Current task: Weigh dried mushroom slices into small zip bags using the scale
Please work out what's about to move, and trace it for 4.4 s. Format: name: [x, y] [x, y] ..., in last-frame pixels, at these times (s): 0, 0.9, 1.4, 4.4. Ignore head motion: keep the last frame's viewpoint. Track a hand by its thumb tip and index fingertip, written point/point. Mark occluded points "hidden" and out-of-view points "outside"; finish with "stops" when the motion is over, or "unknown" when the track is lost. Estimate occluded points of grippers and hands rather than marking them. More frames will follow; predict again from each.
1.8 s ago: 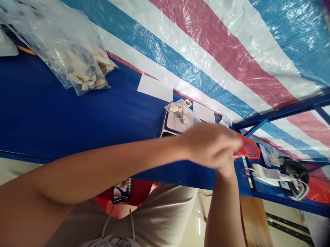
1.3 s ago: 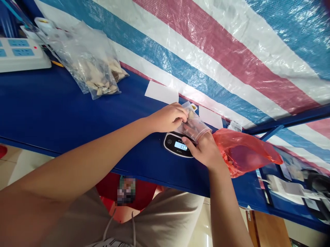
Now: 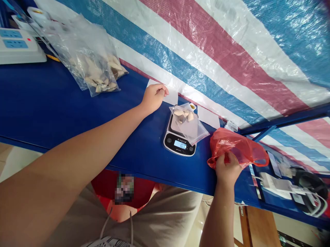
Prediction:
red plastic carrier bag: [235, 149] [232, 148] [234, 152] [231, 156]
left hand: [162, 92]/[168, 95] [161, 93]/[168, 97] [166, 86]/[159, 93] [170, 98]/[165, 99]
right hand: [223, 154]/[221, 152] [222, 152]/[221, 152] [232, 155]/[232, 167] [121, 185]/[127, 175]

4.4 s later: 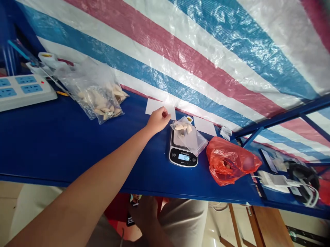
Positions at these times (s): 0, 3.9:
small clear zip bag: [188, 135] [234, 148]
left hand: [170, 116]/[166, 117] [302, 147]/[272, 148]
right hand: [131, 204]/[136, 193] [257, 215]/[232, 185]

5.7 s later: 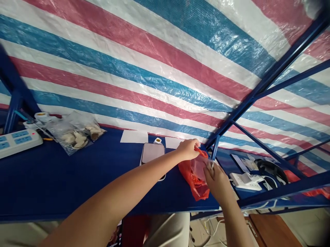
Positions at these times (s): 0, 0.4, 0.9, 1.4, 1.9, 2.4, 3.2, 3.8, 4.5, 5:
red plastic carrier bag: [195, 175] [194, 167] [188, 163] stops
small clear zip bag: [202, 167] [201, 164] [200, 161] [202, 159] [211, 164] [207, 176] [83, 181] [89, 182] [131, 135] [134, 137]
flat empty clear zip bag: [174, 143] [174, 143] [174, 143] [174, 143] [174, 143] hidden hidden [113, 151] [113, 151] [114, 154]
left hand: [197, 152]/[199, 148] [175, 166]/[177, 164] [146, 187]/[148, 190] [142, 196]/[143, 199] [147, 198]/[149, 202] [168, 165]/[173, 159] [74, 167]/[66, 178] [79, 170]/[77, 178] [128, 123]/[125, 128] [112, 147]/[112, 144]

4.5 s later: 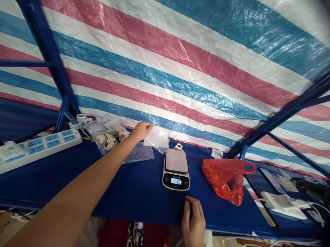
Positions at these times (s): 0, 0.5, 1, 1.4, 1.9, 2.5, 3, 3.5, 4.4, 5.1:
flat empty clear zip bag: [139, 153] [139, 156] [131, 180] [123, 184] [126, 177] [157, 137] stops
bunch of zip bags filled with mushroom slices: [111, 136] [111, 136] [111, 136] [111, 136] [111, 136] [111, 136] [113, 137] [112, 136] [184, 162] [240, 222]
left hand: [153, 127]/[150, 132] [138, 150]/[137, 146] [129, 179]/[134, 165] [115, 173]/[113, 159] [116, 164]/[111, 159] [150, 133]/[148, 131] [120, 126]/[110, 116] [118, 123]/[116, 120] [186, 147]/[190, 148] [247, 201]/[244, 207]
right hand: [187, 203]/[184, 199] [188, 201]/[185, 198] [115, 186]/[129, 166] [135, 190]/[144, 173] [207, 194]/[204, 192] [203, 194]/[201, 192] stops

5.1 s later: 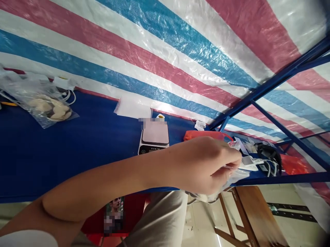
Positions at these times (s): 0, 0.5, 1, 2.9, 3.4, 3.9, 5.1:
red plastic carrier bag: [205, 136] [205, 136] [205, 136] [210, 147] [206, 149] [204, 157] [194, 155]
bunch of zip bags filled with mushroom slices: [214, 190] [200, 192] [192, 193] [257, 201] [253, 198] [241, 167] [216, 163]
left hand: [228, 172]/[224, 180] [218, 176]/[213, 184] [208, 169]/[201, 172] [211, 153]/[210, 153] [218, 141]/[222, 145] [209, 138]/[217, 135] [207, 148]/[221, 140]

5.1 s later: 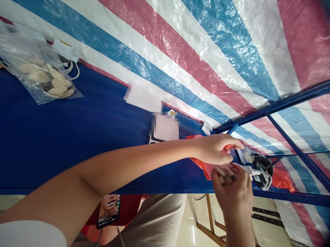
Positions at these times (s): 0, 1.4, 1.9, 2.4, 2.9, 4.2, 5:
red plastic carrier bag: [207, 161] [207, 153] [204, 156] [202, 163] [199, 165] [200, 162] [200, 162]
bunch of zip bags filled with mushroom slices: [227, 172] [243, 160] [232, 169] [222, 155] [217, 157] [218, 160] [211, 152]
left hand: [230, 159]/[243, 151] [230, 148]/[242, 140] [229, 146]/[239, 135] [223, 150]/[228, 147] [212, 153]/[214, 153] [216, 152]/[214, 157] [214, 141]/[212, 145]
right hand: [216, 170]/[234, 163] [239, 161]/[257, 169] [225, 167]/[240, 164] [214, 156]/[218, 148] [208, 158]/[214, 144] [209, 158]/[218, 142] [216, 154]/[216, 156]

